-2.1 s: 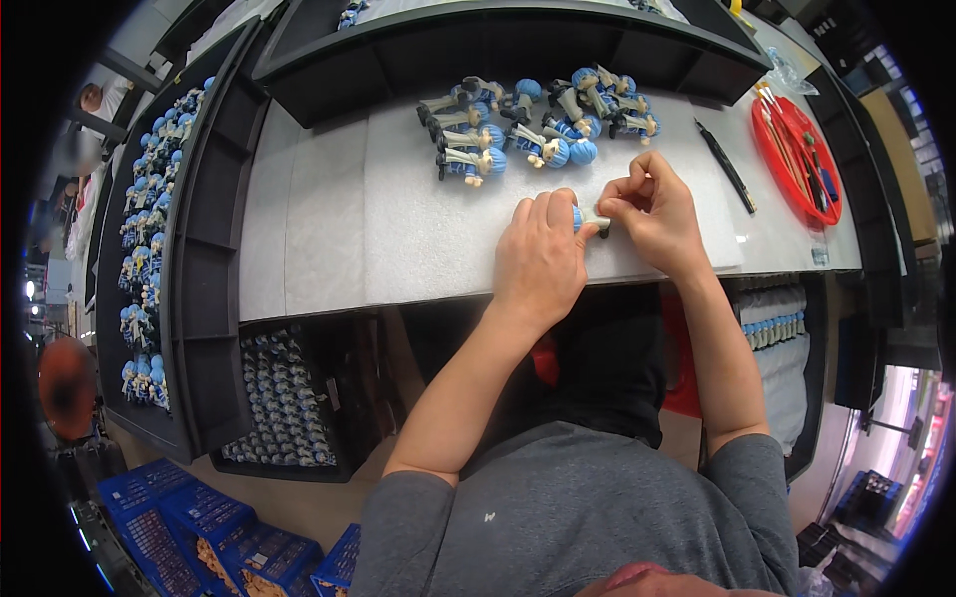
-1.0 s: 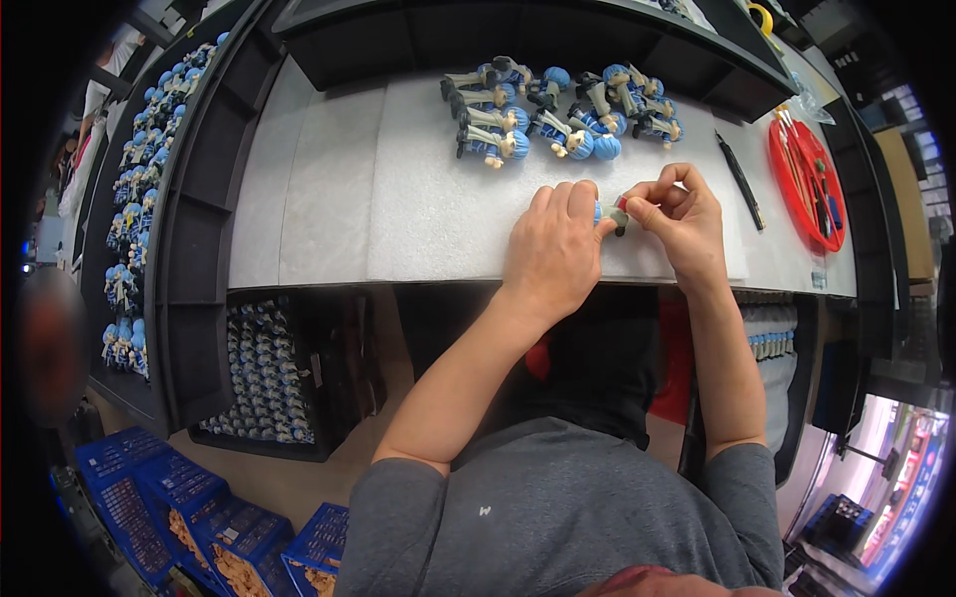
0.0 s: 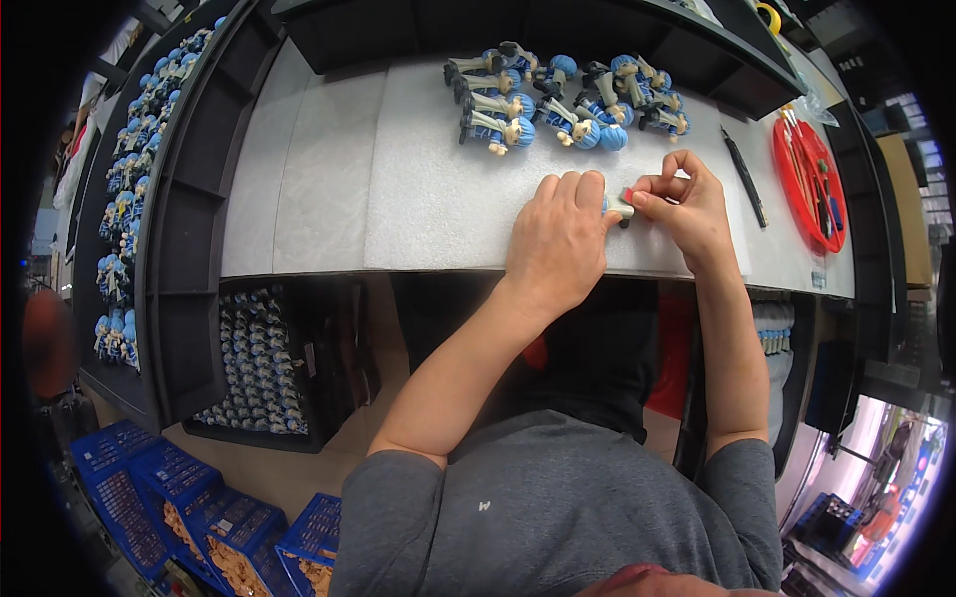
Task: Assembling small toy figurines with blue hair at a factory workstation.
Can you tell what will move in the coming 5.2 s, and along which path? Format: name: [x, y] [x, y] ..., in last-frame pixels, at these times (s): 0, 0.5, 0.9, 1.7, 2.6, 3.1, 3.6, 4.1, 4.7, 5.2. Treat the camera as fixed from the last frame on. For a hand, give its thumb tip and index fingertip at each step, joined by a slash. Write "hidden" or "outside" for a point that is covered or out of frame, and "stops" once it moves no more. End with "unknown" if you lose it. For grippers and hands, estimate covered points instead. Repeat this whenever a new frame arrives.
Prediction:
small red and grey sanding block: [629, 196] [621, 190] [635, 196] [631, 198] [637, 193] [637, 191] [645, 170] [645, 168] [640, 168] [667, 181]
right hand: [637, 196]/[664, 180] [632, 189]/[664, 171] [641, 194]/[674, 180] [640, 194]/[670, 183] [646, 192]/[677, 181] [645, 191]/[675, 180] [657, 175]/[670, 164] [673, 180]/[679, 163] [655, 178]/[633, 151] [656, 194]/[658, 165]

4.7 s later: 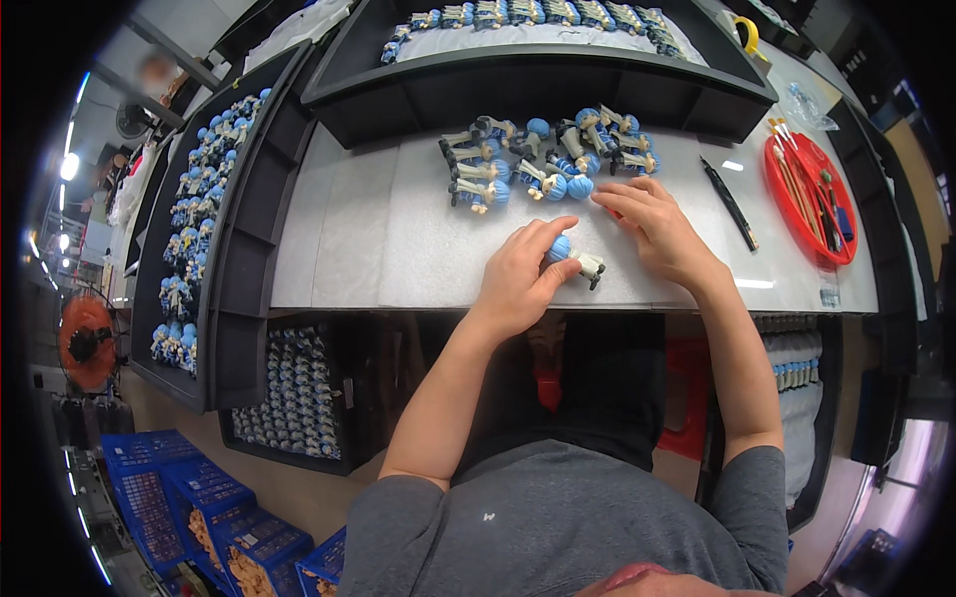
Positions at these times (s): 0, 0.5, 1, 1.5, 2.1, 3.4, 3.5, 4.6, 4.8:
small red and grey sanding block: [612, 210] [641, 218] hidden hidden [641, 222] hidden hidden [630, 191] [630, 191]
right hand: [628, 217]/[603, 196] [632, 232]/[628, 205] [634, 227]/[629, 213] [644, 222]/[632, 211] [641, 229]/[632, 212] [621, 249]/[625, 239] [628, 248]/[632, 238] [706, 219]/[675, 231] [689, 222]/[665, 217]

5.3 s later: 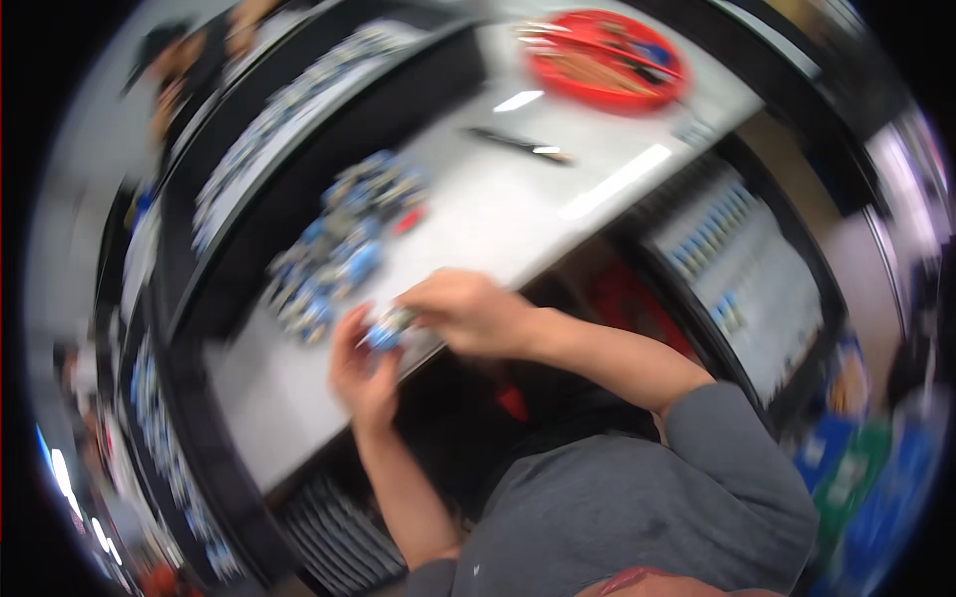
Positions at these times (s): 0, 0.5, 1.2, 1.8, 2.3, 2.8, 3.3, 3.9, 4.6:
blue-haired toy figurine: [390, 327] [724, 236] [743, 299] [732, 303] [747, 299] hidden hidden hidden [734, 297]
small red and grey sanding block: [408, 222] [408, 222] [408, 222] [408, 222] [408, 222] [408, 222] [403, 243] [378, 484] [386, 481]
left hand: [399, 346]/[364, 311] [383, 347]/[361, 320] [374, 347]/[357, 321] [379, 346]/[364, 321] [410, 336]/[394, 311] [413, 337]/[396, 314] [396, 331]/[385, 313] [301, 510]/[286, 509] [377, 488]/[382, 477]
right hand: [426, 327]/[403, 302] [742, 246]/[725, 235] [745, 305]/[752, 297] [743, 308]/[747, 303] [746, 308]/[754, 306] [529, 216]/[514, 201] [412, 245]/[401, 236] [378, 479]/[371, 480] [384, 475]/[374, 460]

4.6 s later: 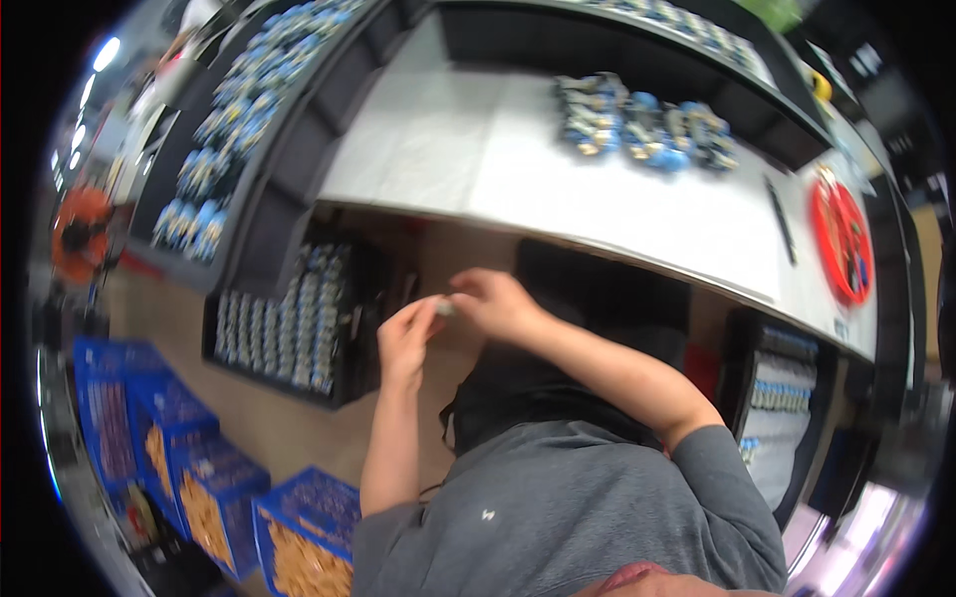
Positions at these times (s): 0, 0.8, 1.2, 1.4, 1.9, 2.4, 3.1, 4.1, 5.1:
small red and grey sanding block: [445, 306] [375, 311] [431, 283] [512, 254] [701, 197] [757, 225] [769, 223] stops
blue-haired toy figurine: [665, 148] [665, 148] [665, 148] [665, 148] [665, 148] [665, 148] [656, 150] [673, 185] [652, 199]
left hand: [428, 304]/[438, 299] [354, 314]/[358, 299] [394, 295]/[376, 272] [418, 334]/[418, 309] [395, 297]/[398, 302] [555, 248]/[554, 239] [663, 177]/[682, 161] [665, 182]/[673, 152] [638, 170]/[650, 163]
right hand: [457, 299]/[456, 280] [434, 266]/[434, 252] [439, 276]/[430, 279] [447, 314]/[438, 315] [718, 203]/[699, 195] [774, 218]/[765, 224] [703, 204]/[688, 217] [675, 218]/[682, 193] [668, 224]/[664, 200]

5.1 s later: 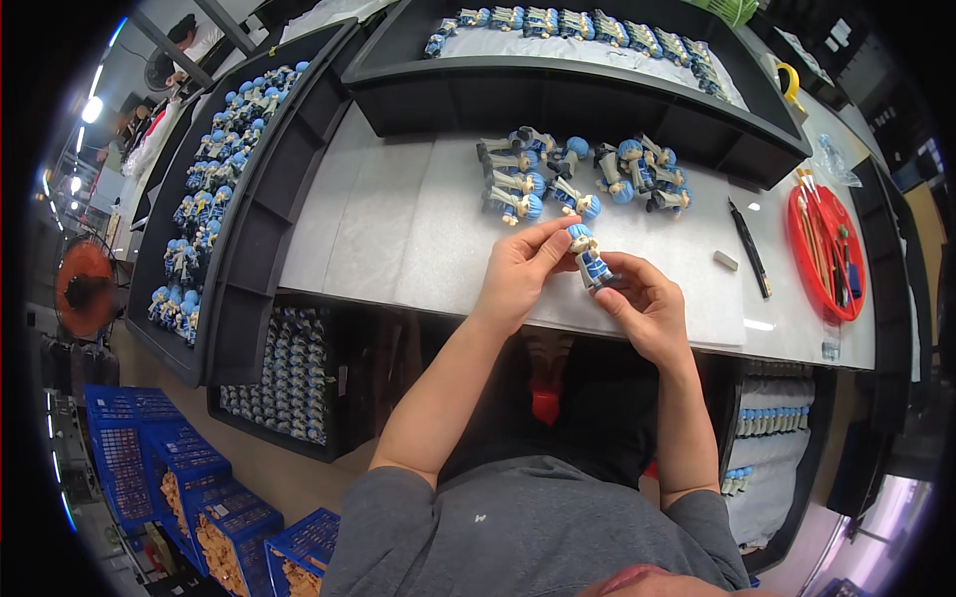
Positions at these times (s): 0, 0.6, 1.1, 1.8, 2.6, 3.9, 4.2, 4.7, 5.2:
small red and grey sanding block: [726, 261] [726, 261] [726, 261] [717, 246] [619, 252] [615, 249] [650, 242] [705, 258] [705, 258]
left hand: [563, 234]/[581, 220] [566, 235]/[581, 220] [586, 261]/[595, 235] [602, 293]/[594, 262] [601, 288]/[586, 269] [600, 286]/[588, 273] [592, 282]/[582, 265] [540, 256]/[546, 230] [531, 231]/[543, 207]
right hand: [602, 288]/[601, 259] [603, 289]/[601, 258] [621, 270]/[613, 250] [716, 251]/[719, 241] [622, 258]/[627, 235] [617, 253]/[632, 251] [657, 239]/[671, 237] [607, 233]/[597, 237] [590, 256]/[583, 249]

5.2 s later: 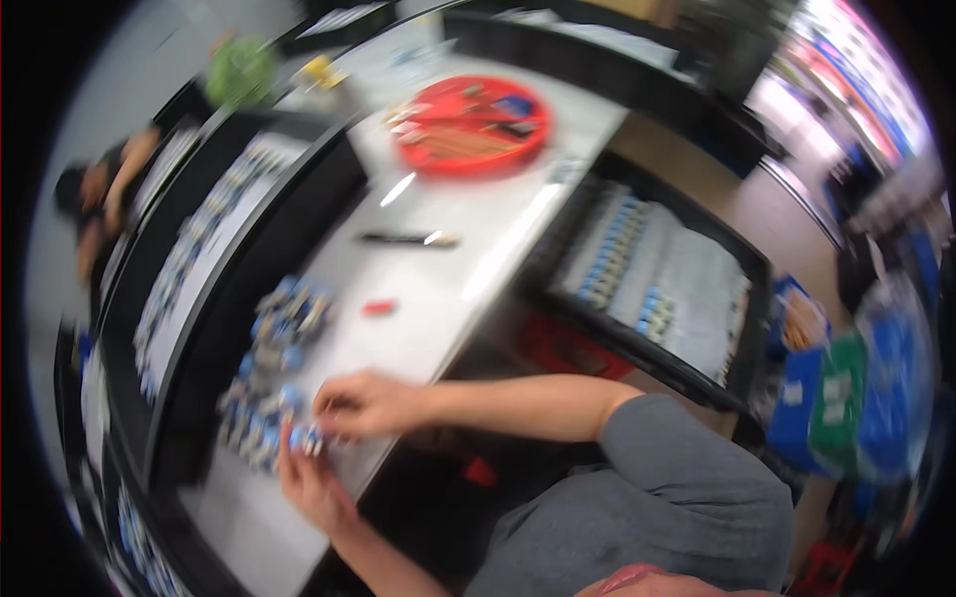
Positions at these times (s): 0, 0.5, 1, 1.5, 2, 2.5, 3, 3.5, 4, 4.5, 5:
blue-haired toy figurine: [311, 434] [329, 416] [323, 423] [468, 280] [676, 291] [668, 301] [650, 325] stops
blue-haired toy figurine: [249, 445] [249, 445] [249, 445] [249, 445] [249, 445] [249, 445] [249, 445] [307, 441] [316, 437] [314, 429] [321, 426]
left hand: [295, 446]/[286, 420] [321, 430]/[302, 405] [320, 432]/[296, 409] [304, 448]/[284, 421] [302, 445]/[293, 424] [335, 426]/[325, 410] [313, 437]/[296, 422] [293, 436]/[284, 428] [296, 441]/[293, 417] [314, 442]/[294, 421] [327, 447]/[289, 423]
right hand: [323, 426]/[321, 421] [359, 424]/[329, 381] [358, 437]/[325, 388] [470, 286]/[459, 258] [679, 293]/[683, 284] [639, 233]/[642, 216] [339, 423]/[321, 409] [334, 438]/[311, 414] [344, 445]/[314, 416] [340, 430]/[306, 390] [351, 419]/[314, 389]

